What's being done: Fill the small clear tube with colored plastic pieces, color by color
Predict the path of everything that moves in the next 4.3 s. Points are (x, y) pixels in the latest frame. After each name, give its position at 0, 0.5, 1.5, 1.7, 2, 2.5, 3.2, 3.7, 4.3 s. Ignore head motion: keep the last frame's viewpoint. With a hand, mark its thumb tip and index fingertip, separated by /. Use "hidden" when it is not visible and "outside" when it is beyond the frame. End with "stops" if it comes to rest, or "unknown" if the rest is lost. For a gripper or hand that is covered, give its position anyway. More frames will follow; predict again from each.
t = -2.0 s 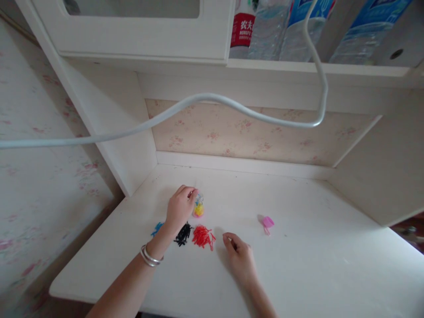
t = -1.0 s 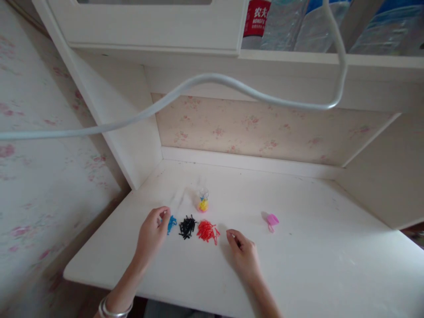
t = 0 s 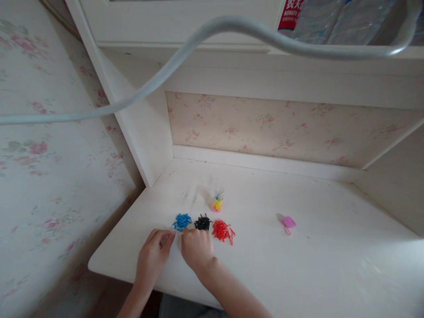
blue plastic clip: hidden (182, 227) (224, 187) (219, 189) hidden hidden hidden hidden hidden
blue plastic clip: hidden (175, 224) (171, 225) (171, 223) (169, 223) (185, 206) (222, 191) hidden hidden
left hand: (173, 233)/(172, 235) (172, 228)/(171, 222) (165, 225)/(166, 225) (165, 225)/(166, 225) (164, 223)/(163, 223) (180, 207)/(179, 206) (218, 186)/(218, 187) (178, 222)/(179, 216) (171, 233)/(174, 228)
right hand: (188, 238)/(187, 239) (188, 234)/(185, 234) (230, 185)/(227, 187) (224, 187)/(222, 189) (235, 193)/(233, 195) (247, 232)/(241, 234) (248, 232)/(241, 233) (247, 233)/(241, 233) (186, 236)/(187, 237)

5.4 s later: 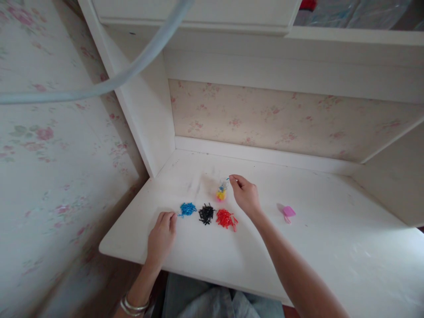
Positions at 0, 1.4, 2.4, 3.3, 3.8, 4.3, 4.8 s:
blue plastic clip: (180, 216) (227, 179) hidden hidden hidden hidden hidden
blue plastic clip: hidden hidden hidden hidden hidden (187, 206) (207, 197)
left hand: (175, 217)/(176, 216) (223, 178)/(223, 179) (188, 212)/(187, 208) (179, 219)/(179, 218) (178, 218)/(179, 216) (176, 216)/(177, 215) (170, 213)/(171, 214)
right hand: (233, 177)/(229, 179) (248, 216)/(241, 218) (247, 217)/(241, 218) (194, 215)/(194, 217) (191, 214)/(189, 216) (193, 212)/(189, 213) (207, 198)/(206, 201)

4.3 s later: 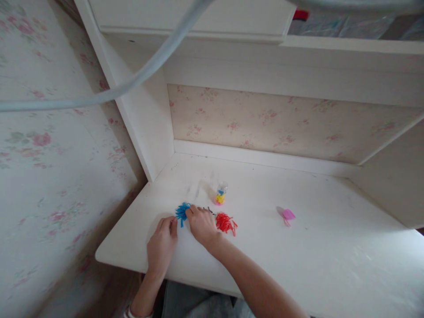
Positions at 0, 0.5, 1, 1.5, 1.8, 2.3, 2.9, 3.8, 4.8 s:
blue plastic clip: (186, 210) (206, 201) (230, 180) (223, 187) hidden hidden hidden hidden hidden
blue plastic clip: hidden (174, 216) (173, 217) (174, 216) (169, 214) (178, 213) (185, 208) (182, 211) (227, 184)
left hand: (175, 221)/(176, 220) (169, 218)/(170, 218) (169, 219)/(169, 219) (169, 219)/(170, 219) (166, 219)/(166, 218) (177, 215)/(178, 213) (184, 211)/(183, 209) (180, 212)/(180, 215) (222, 182)/(222, 181)
right hand: (192, 216)/(189, 218) (206, 202)/(205, 205) (232, 180)/(231, 181) (225, 183)/(224, 183) (237, 190)/(235, 191) (251, 223)/(247, 223) (251, 225)/(245, 226) stops

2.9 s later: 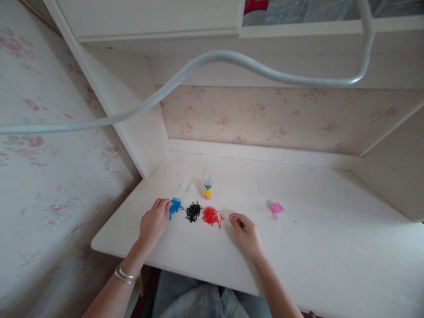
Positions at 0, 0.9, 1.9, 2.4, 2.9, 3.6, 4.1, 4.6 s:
blue plastic clip: (172, 202) (168, 205) (209, 178) hidden hidden hidden hidden hidden
blue plastic clip: hidden hidden hidden hidden hidden (179, 205) (186, 198) (208, 175)
left hand: (170, 205)/(170, 203) (166, 205)/(167, 208) (205, 176)/(206, 176) (193, 184)/(195, 182) (165, 224)/(164, 219) (163, 220)/(166, 220) stops
right hand: (232, 217)/(229, 218) (230, 218)/(228, 219) (231, 218)/(228, 219) (231, 217)/(228, 219) (204, 217)/(201, 217) (184, 207)/(183, 210) (192, 197)/(190, 200) (213, 177)/(210, 175)

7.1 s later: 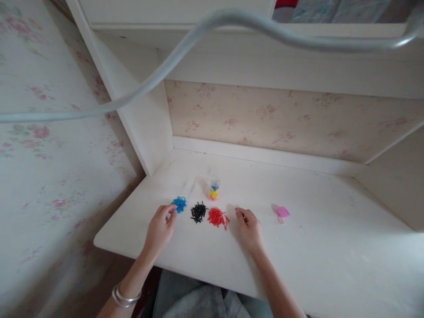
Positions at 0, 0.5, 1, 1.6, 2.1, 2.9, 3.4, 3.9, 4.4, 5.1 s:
blue plastic clip: hidden (170, 217) (168, 214) (217, 177) hidden hidden hidden hidden hidden hidden
blue plastic clip: hidden hidden hidden hidden hidden (171, 205) (171, 201) (192, 188) (217, 179) hidden
left hand: (175, 211)/(177, 207) (159, 215)/(159, 213) (160, 216)/(161, 215) (171, 222)/(174, 221) (171, 221)/(173, 220) (169, 209)/(171, 209) (169, 201)/(168, 201) (188, 188)/(188, 190) (213, 176)/(213, 177) (192, 192)/(192, 194)
right hand: (237, 211)/(232, 212) (169, 227)/(172, 224) (171, 219)/(171, 222) (221, 176)/(218, 179) (222, 178)/(219, 181) (239, 215)/(234, 218) stops

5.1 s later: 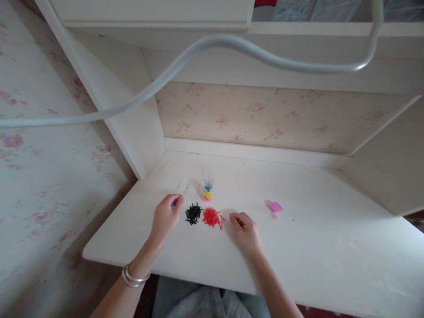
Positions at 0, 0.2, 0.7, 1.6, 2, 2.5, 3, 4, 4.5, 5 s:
blue plastic clip: hidden hidden hidden (175, 203) (178, 199) (208, 183) (207, 178) hidden hidden hidden
blue plastic clip: hidden hidden hidden (161, 210) (162, 210) (162, 209) (162, 210) (178, 200) (209, 180) hidden
left hand: (183, 194)/(184, 196) (168, 212)/(169, 211) (162, 215)/(163, 213) (158, 214)/(159, 214) (158, 214)/(159, 212) (158, 214)/(159, 210) (158, 215)/(159, 210) (174, 200)/(176, 199) (204, 176)/(205, 176) (195, 182)/(196, 181)
right hand: (232, 216)/(227, 219) (230, 217)/(226, 220) (220, 217)/(216, 220) (180, 207)/(179, 208) (183, 203)/(183, 206) (212, 186)/(209, 185) (211, 182)/(209, 180) (235, 217)/(230, 217) stops

